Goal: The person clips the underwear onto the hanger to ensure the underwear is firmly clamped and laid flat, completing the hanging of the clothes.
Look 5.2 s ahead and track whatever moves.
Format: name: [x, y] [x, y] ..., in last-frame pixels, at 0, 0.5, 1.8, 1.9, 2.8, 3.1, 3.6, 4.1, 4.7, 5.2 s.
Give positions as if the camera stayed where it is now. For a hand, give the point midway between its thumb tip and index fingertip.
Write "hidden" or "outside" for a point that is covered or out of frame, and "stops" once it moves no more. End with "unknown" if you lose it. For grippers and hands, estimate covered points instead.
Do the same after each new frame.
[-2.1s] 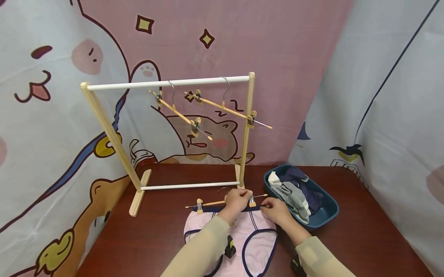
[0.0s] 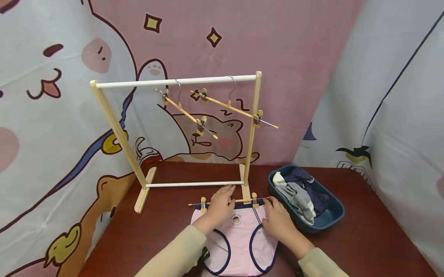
pink underwear with navy trim: [238, 239] [235, 240] [235, 240] [235, 240] [234, 243] [232, 239] [225, 225] [211, 196] [179, 180] [187, 161]
wooden clip hanger: [233, 201] [229, 202] [227, 203] [227, 202] [228, 206] [227, 203] [221, 191] [204, 170] [176, 145] [177, 137]
left hand: [240, 193] [219, 211] [131, 159] [133, 158] [136, 161] stops
right hand: [270, 209] [258, 207] [232, 199] [233, 199] [235, 204] [233, 199] [225, 188] [207, 166] [180, 143] [188, 137]

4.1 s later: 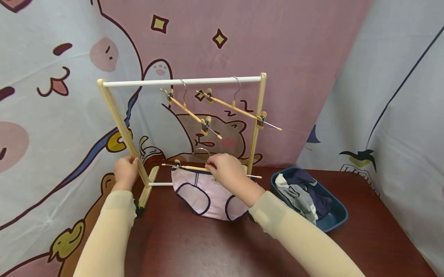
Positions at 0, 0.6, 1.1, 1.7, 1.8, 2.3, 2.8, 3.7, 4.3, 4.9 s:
pink underwear with navy trim: [214, 195] [184, 179] [192, 160] [188, 161] [190, 161] [185, 147] [181, 142] [177, 139] [158, 141] [154, 135]
wooden clip hanger: [207, 170] [181, 145] [182, 137] [175, 134] [173, 136] [177, 105] [173, 111] [171, 111] [151, 113] [149, 112]
right hand: [210, 166] [184, 142] [193, 136] [198, 136] [195, 133] [193, 109] [184, 114] [194, 124] [170, 127] [171, 127]

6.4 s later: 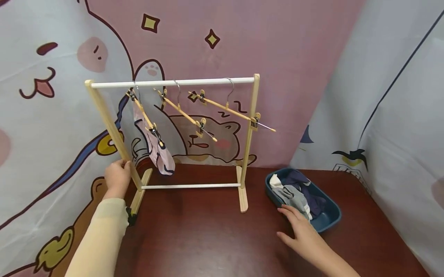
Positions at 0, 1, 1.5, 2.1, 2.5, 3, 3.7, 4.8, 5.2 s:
gray underwear with white waistband: [293, 196] [293, 196] [293, 196] [293, 196] [296, 200] [296, 200] [277, 189] [227, 206] [225, 207]
left hand: [131, 162] [147, 178] [233, 207] [280, 191] [293, 193] [292, 195] [276, 162] [209, 187] [201, 197]
right hand: [282, 221] [324, 232] [323, 234] [322, 234] [322, 234] [322, 235] [321, 234] [321, 235] [314, 233]

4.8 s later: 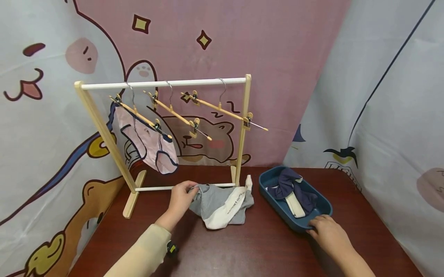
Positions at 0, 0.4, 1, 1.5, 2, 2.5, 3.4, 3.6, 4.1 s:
gray underwear with white waistband: [221, 205] [220, 207] [224, 208] [227, 208] [225, 209] [225, 211] [233, 221] [233, 221] [247, 231]
left hand: [203, 187] [196, 198] [208, 207] [215, 213] [212, 212] [211, 210] [224, 217] [223, 210] [235, 233]
right hand: [314, 232] [307, 230] [239, 237] [233, 230] [239, 223] [252, 204] [264, 208] [263, 211] [260, 211]

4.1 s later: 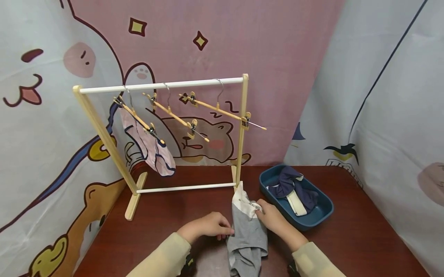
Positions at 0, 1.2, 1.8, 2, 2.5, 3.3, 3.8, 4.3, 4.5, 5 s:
gray underwear with white waistband: [248, 231] [243, 230] [237, 215] [235, 210] [237, 210] [228, 206] [229, 204] [234, 206] [236, 226] [231, 230]
left hand: [236, 232] [218, 209] [201, 190] [197, 190] [196, 189] [192, 192] [186, 186] [186, 188] [195, 202] [199, 204]
right hand: [261, 210] [269, 201] [282, 195] [283, 190] [286, 181] [288, 185] [288, 180] [290, 176] [279, 184] [268, 194]

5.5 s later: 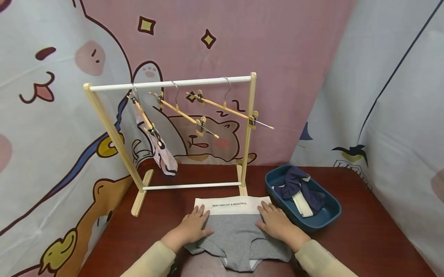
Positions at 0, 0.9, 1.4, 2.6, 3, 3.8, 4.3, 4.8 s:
left hand: [216, 220] [204, 237] [200, 219] [198, 229] [210, 238] [206, 262] [208, 229] [221, 227]
right hand: [262, 215] [282, 238] [281, 226] [278, 244] [272, 240] [284, 266] [271, 228] [257, 227]

